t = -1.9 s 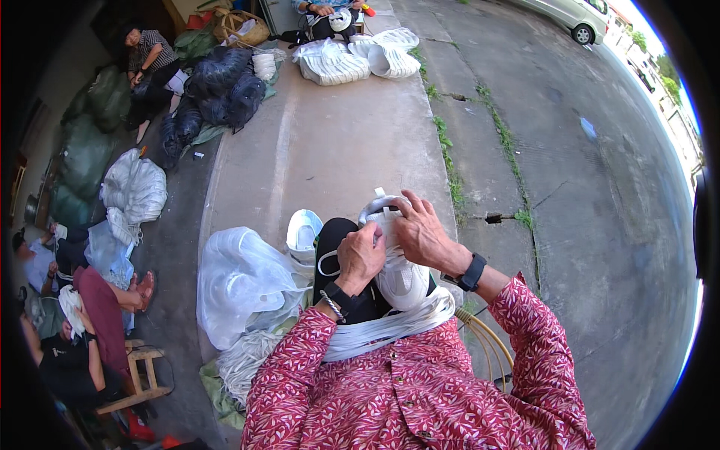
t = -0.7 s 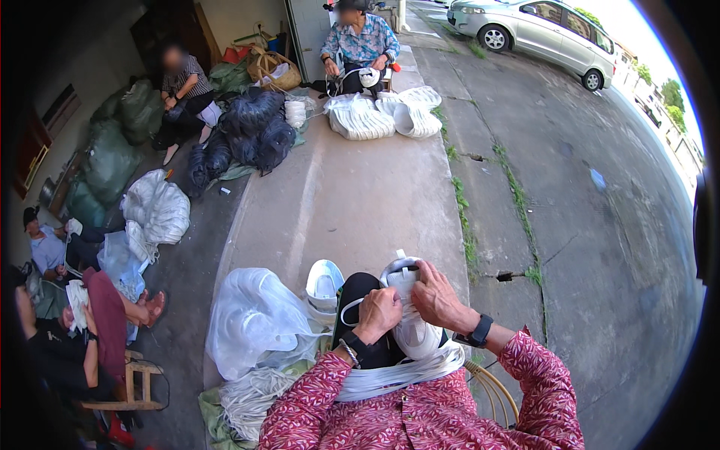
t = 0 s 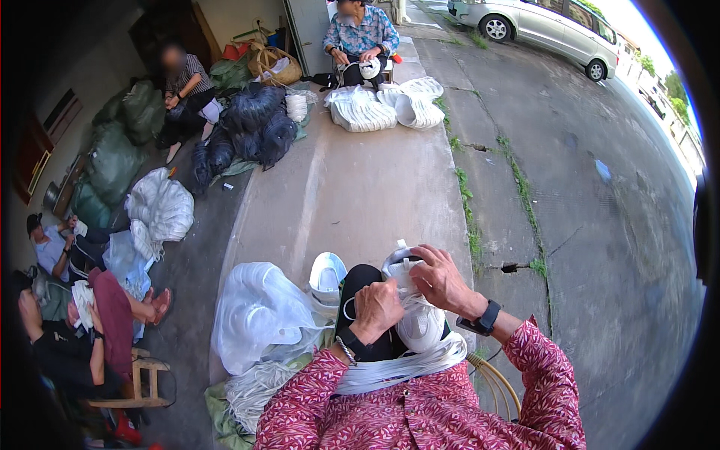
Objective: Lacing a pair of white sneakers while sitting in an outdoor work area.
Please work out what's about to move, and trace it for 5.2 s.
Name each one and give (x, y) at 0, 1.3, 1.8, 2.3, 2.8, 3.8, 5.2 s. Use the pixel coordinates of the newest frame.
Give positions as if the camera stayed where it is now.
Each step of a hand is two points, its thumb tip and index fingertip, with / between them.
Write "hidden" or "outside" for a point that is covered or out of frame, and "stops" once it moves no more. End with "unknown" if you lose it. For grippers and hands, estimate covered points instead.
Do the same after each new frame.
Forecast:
left hand: (394, 294)/(389, 292) (386, 297)/(392, 284) (395, 284)/(395, 279) (393, 291)/(391, 288) (400, 290)/(402, 284) (400, 290)/(398, 288) (361, 298)/(354, 302)
right hand: (416, 285)/(414, 277) (421, 278)/(416, 269) (421, 282)/(415, 273) (419, 283)/(414, 275) (417, 284)/(415, 268) (420, 290)/(421, 283) (507, 227)/(506, 228)

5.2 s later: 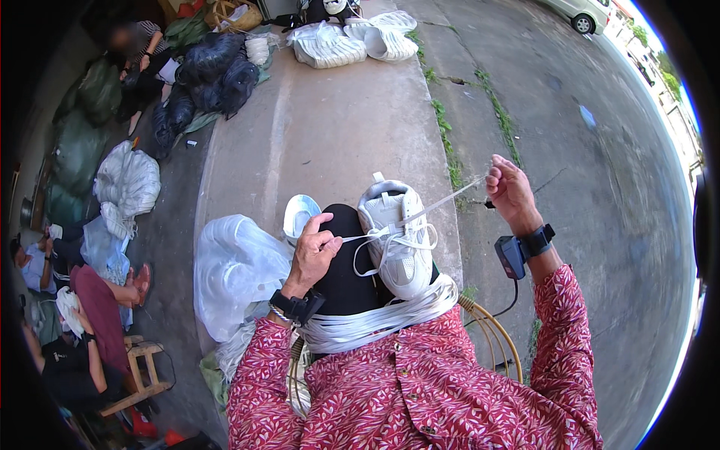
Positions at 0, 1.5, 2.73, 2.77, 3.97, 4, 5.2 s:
left hand: (338, 243)/(331, 248) (372, 238)/(370, 235) (367, 234)/(374, 224) (368, 234)/(375, 224) (381, 239)/(376, 218) (379, 240)/(376, 220) (364, 236)/(372, 221)
right hand: (498, 160)/(496, 161) (418, 234)/(419, 227) (440, 207)/(435, 204) (439, 207)/(434, 203) (404, 228)/(405, 221) (404, 228)/(405, 221) (423, 219)/(423, 213)

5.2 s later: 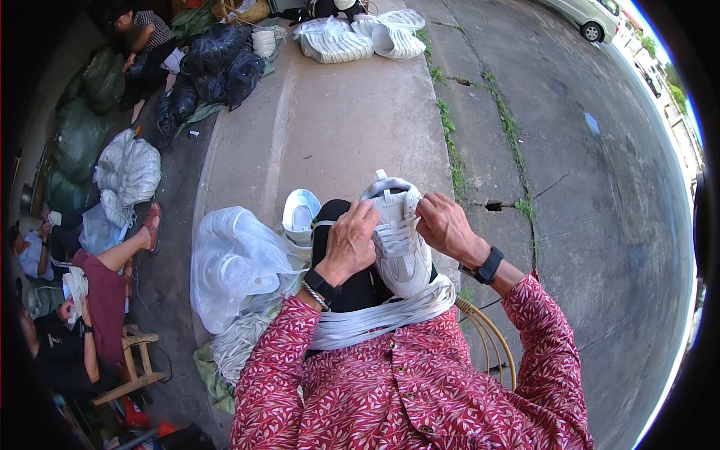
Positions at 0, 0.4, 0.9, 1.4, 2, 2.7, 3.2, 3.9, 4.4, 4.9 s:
left hand: (365, 233)/(373, 218) (362, 239)/(364, 236) (309, 233)/(323, 240) (235, 247)/(242, 246) (217, 278)/(220, 274) (368, 233)/(365, 232) (374, 230)/(370, 231) (371, 231)/(374, 218) (401, 228)/(397, 226) (408, 226)/(403, 225)
right hand: (424, 218)/(424, 212) (481, 178)/(472, 173) (614, 194)/(612, 190) (472, 208)/(468, 211) (412, 218)/(411, 211) (391, 219)/(387, 215) (384, 227)/(383, 222) (395, 223)/(392, 215) (415, 224)/(408, 213) (416, 221)/(406, 211)

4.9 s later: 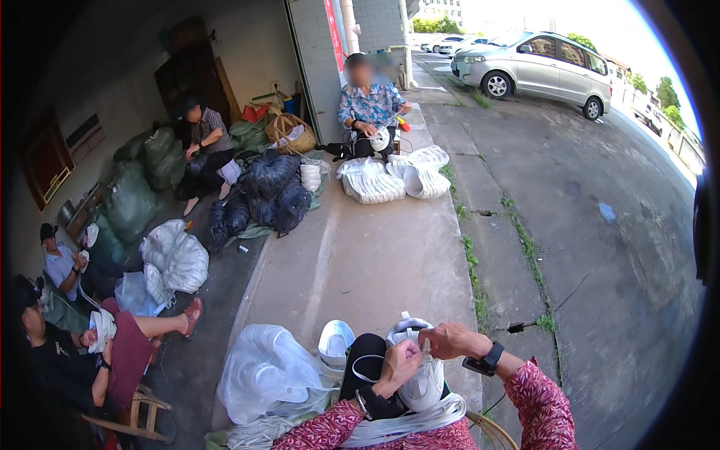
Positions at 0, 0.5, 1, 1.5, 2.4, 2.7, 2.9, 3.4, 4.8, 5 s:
white shoelace: (421, 359) (422, 352) (383, 355) (407, 353) (412, 357) stops
left hand: (424, 354)/(420, 353) (423, 351)/(424, 352) (350, 345)/(352, 348) (350, 334)/(356, 334) (392, 383)/(391, 377) (380, 364)/(378, 361) (385, 354)/(382, 347) (374, 351)/(371, 360) (389, 353)/(396, 337) (378, 349)/(384, 333)
right hand: (431, 350)/(423, 342) (433, 351)/(431, 343) (395, 361)/(393, 354) (490, 282)/(480, 293) (475, 290)/(464, 298) (512, 267)/(505, 274) (546, 256)/(539, 261) (426, 327)/(419, 335) (589, 264)/(583, 268) (585, 279)/(580, 282)

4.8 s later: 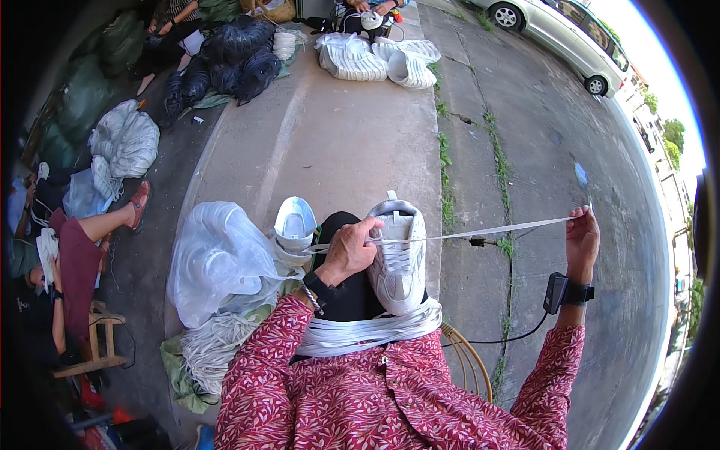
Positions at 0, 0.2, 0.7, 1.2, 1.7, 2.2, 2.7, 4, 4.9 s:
left hand: (368, 241)/(378, 222) (356, 234)/(365, 215) (369, 244)/(370, 255) (374, 237)/(366, 244) (369, 238)/(363, 244) (362, 237)/(372, 228) (365, 238)/(360, 233) (310, 227)/(310, 227) (265, 222)/(271, 225)
right hand: (589, 208)/(583, 209) (577, 220)/(572, 221) (555, 250)/(550, 249) (444, 239)/(440, 242) (415, 239)/(414, 229) (413, 239)/(408, 225) (405, 236)/(405, 229) (411, 229)/(408, 221) (479, 191)/(472, 199)

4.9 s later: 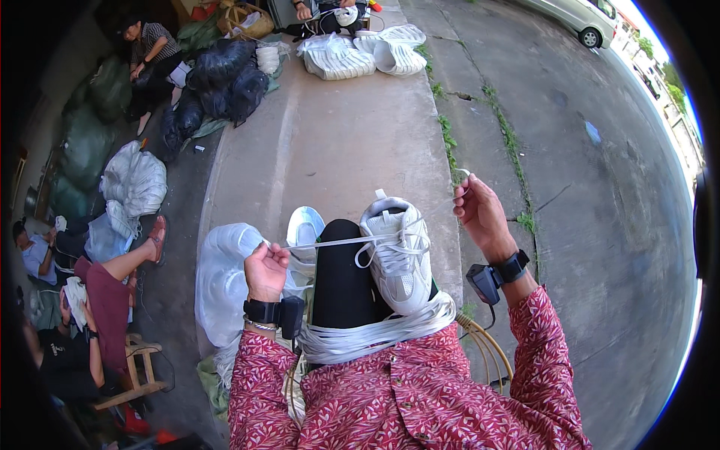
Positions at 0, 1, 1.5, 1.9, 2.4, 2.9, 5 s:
left hand: (265, 241)/(271, 243) (358, 243)/(356, 245) (356, 238)/(353, 239) (364, 238)/(360, 237) (365, 238)/(361, 239) (367, 239)/(361, 238) (407, 228)/(407, 223)
right hand: (473, 174)/(466, 185) (481, 196)/(472, 202) (453, 207)/(445, 216) (417, 228)/(417, 240) (419, 230)/(422, 239) (413, 233)/(420, 239) (414, 232)/(416, 227)

